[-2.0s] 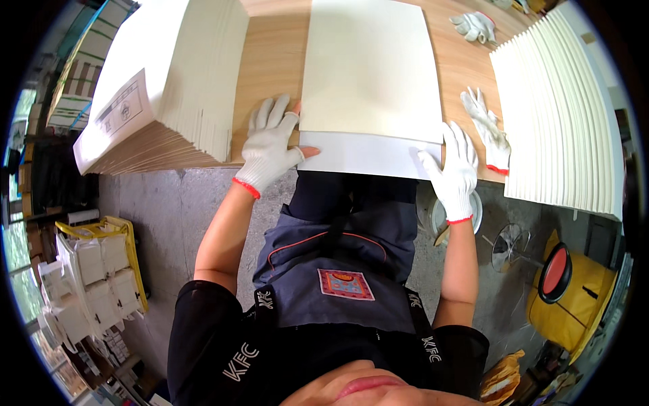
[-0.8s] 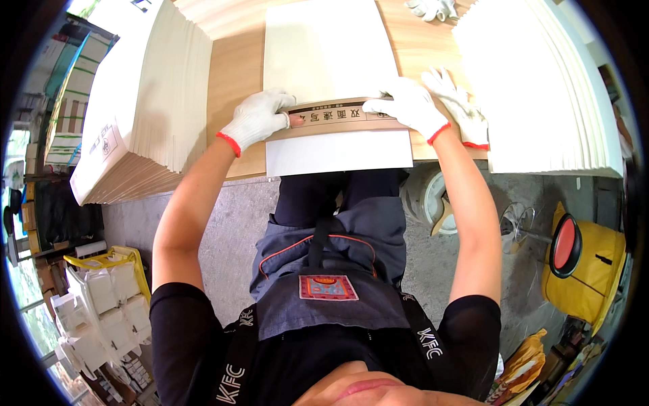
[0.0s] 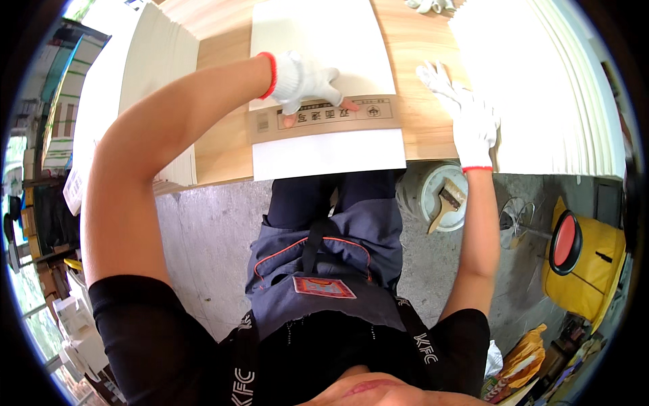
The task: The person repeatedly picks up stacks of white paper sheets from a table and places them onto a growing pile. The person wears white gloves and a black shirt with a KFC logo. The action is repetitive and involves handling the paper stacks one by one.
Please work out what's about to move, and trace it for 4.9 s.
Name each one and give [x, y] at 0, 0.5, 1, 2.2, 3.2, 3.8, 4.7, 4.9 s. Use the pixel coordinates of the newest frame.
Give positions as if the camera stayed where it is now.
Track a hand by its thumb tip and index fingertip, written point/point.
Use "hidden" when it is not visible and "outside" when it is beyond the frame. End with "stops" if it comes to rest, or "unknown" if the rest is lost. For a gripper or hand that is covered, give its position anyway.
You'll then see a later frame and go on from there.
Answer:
cream paper pad: [320, 51] [331, 48] [323, 47] [316, 46] [77, 98] [98, 84] stops
brown printed cover strip: [324, 116] [324, 119] [321, 117] [321, 109] [86, 167] [80, 171] stops
loose white glove with red cuff: [448, 93] [251, 148] [234, 148] [462, 125] stops
left hand: [282, 118]/[339, 110] [310, 114]/[347, 97] [284, 114]/[345, 105] [266, 109]/[271, 105] [64, 188]/[66, 178] [70, 252]/[51, 266] [586, 133]/[599, 111] [583, 111]/[592, 98]
right hand: [436, 103]/[441, 85] [280, 140]/[275, 129] [258, 134]/[259, 132] [394, 99]/[398, 90] [125, 63]/[144, 61] [267, 116]/[276, 78] [371, 203]/[380, 163] [418, 227]/[426, 193]

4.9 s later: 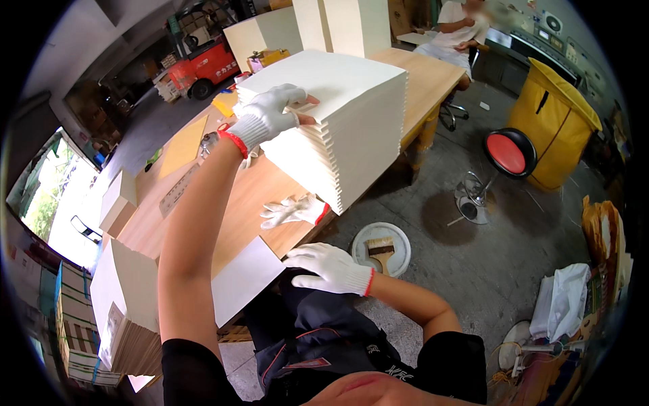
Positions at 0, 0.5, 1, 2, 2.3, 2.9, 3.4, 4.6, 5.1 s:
cream paper pad: [324, 79] [320, 77] [320, 78] [216, 247] [226, 248] stops
brown printed cover strip: [243, 279] [243, 279] [243, 279] [243, 279] [243, 279] [253, 294] stops
left hand: [309, 121]/[311, 102] [295, 106]/[294, 99] [287, 84]/[301, 100] [193, 287]/[192, 274] [204, 293]/[196, 289] [227, 316]/[206, 303] stops
right hand: [296, 284]/[288, 263] [358, 146]/[341, 123] [349, 131]/[329, 101] [254, 228]/[258, 233] [266, 239]/[271, 235] [275, 266]/[273, 236] [277, 263]/[275, 233] stops

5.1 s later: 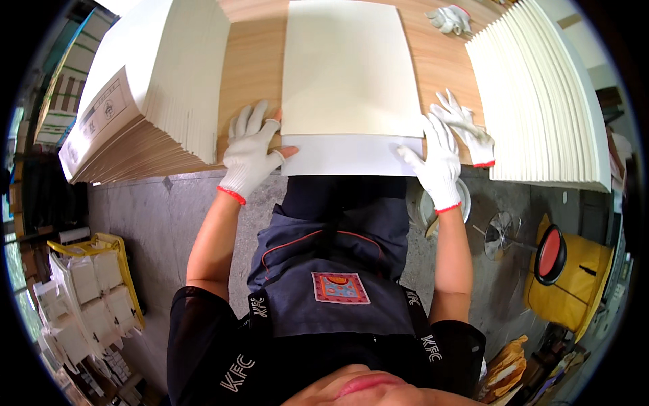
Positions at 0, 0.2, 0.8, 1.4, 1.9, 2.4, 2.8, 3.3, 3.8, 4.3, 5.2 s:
cream paper pad: [349, 69] [351, 68] [352, 68] [358, 56] [362, 51] [355, 55] [363, 57] [364, 59] [356, 60] [346, 48] [108, 64]
brown printed cover strip: [351, 155] [352, 155] [357, 149] [353, 118] [355, 117] [355, 119] [355, 119] [362, 119] [352, 116] [358, 97] [120, 109]
loose white glove with red cuff: [467, 130] [467, 130] [467, 130] [467, 130] [462, 120] [262, 146] [276, 138] [460, 115] [471, 132] stops
left hand: [290, 151]/[276, 120] [294, 154]/[287, 115] [306, 141]/[313, 129] [307, 116]/[315, 88] [311, 107]/[374, 121] [355, 130]/[364, 107] [313, 98]/[365, 116] [343, 118]/[383, 122] [278, 126]/[288, 125] [283, 85]/[286, 88] [81, 145]/[82, 137]
right hand: [401, 149]/[427, 118] [399, 147]/[425, 117] [397, 123]/[401, 110] [386, 114]/[397, 104] [457, 129]/[463, 119] [294, 136]/[286, 125] [308, 131]/[305, 124] [445, 124]/[443, 107] [405, 138]/[404, 116] [405, 68]/[392, 64] [165, 35]/[192, 27]

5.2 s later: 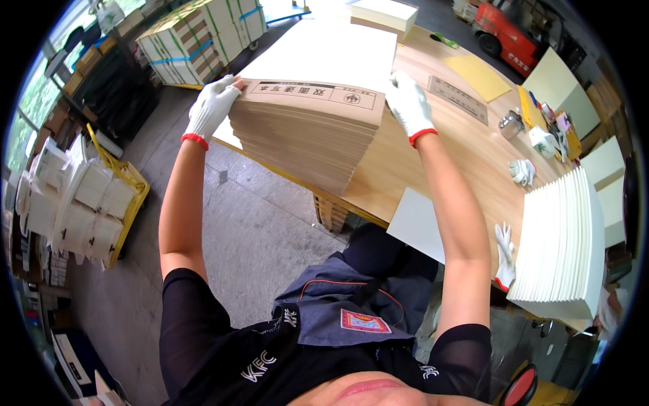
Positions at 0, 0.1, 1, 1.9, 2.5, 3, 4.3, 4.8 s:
cream paper pad: [324, 56] [333, 55] [419, 94] stops
cream paper pad: [594, 239] [594, 239] [594, 239] [591, 248] [592, 235] [489, 184] [446, 184] [444, 188]
brown printed cover strip: [309, 96] [313, 94] [332, 93] stops
brown printed cover strip: [418, 223] [418, 223] [418, 223] [418, 223] [418, 223] [418, 223] [416, 245] [414, 246]
left hand: [239, 84]/[235, 79] [242, 81]/[236, 74] [560, 270]/[576, 265] [572, 256]/[580, 261] [590, 247]/[587, 246] [454, 161]/[460, 147] [388, 219]/[387, 191] [386, 220]/[388, 190]
right hand: [375, 80]/[387, 89] [378, 81]/[387, 88] [476, 272]/[477, 259] [545, 311]/[550, 301] [579, 326]/[592, 314] [542, 250]/[520, 241] [458, 255]/[478, 242] [457, 255]/[477, 243]

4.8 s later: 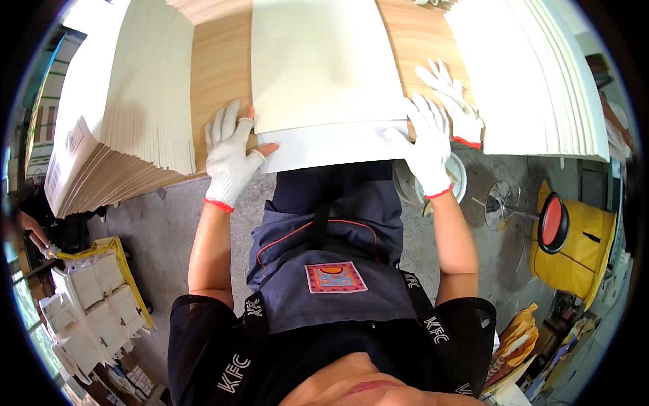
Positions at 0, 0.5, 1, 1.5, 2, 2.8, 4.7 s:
cream paper pad: [324, 59] [325, 56] [325, 54] [322, 52] [332, 41] [335, 37] [331, 28]
brown printed cover strip: [333, 145] [333, 145] [336, 145] [337, 143] [343, 110] [327, 109] [358, 80]
loose white glove with red cuff: [454, 104] [454, 104] [454, 104] [454, 104] [454, 104] [342, 130] hidden
left hand: [272, 147]/[251, 116] [273, 146]/[252, 116] [293, 160]/[288, 111] [284, 137]/[292, 122] [293, 113]/[280, 92] [299, 106]/[354, 100] [285, 76]/[292, 75]
right hand: [389, 132]/[409, 104] [389, 130]/[409, 102] [392, 129]/[416, 98] [384, 116]/[388, 96] [375, 93]/[385, 85] [367, 133]/[359, 118] [418, 47]/[409, 56]

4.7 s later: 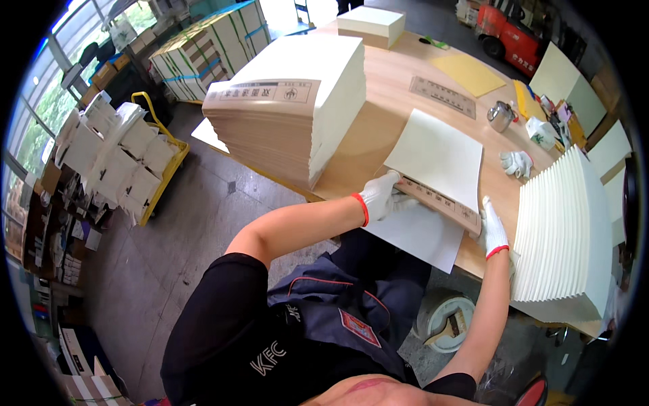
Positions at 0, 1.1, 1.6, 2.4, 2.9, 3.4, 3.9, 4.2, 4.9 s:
cream paper pad: [438, 162] [291, 64] [314, 58] stops
cream paper pad: [598, 223] [598, 223] [598, 223] [598, 223] [590, 231] [593, 229] [598, 235] [593, 223] [444, 165]
brown printed cover strip: [438, 203] [267, 101] [264, 92] stops
left hand: [400, 174]/[402, 177] [218, 95]/[219, 95] [211, 81]/[205, 60] [571, 261]/[585, 251] [568, 250]/[581, 243] [581, 241]/[584, 237] [595, 226]/[579, 241] [588, 226]/[583, 230] [399, 163]/[408, 147]
right hand: [484, 200]/[476, 207] [332, 84]/[345, 94] [358, 94]/[364, 97] [453, 301]/[455, 291] [519, 313]/[520, 301] [543, 322]/[555, 312] [570, 295]/[593, 279] [576, 305]/[591, 284] [490, 226]/[480, 226]

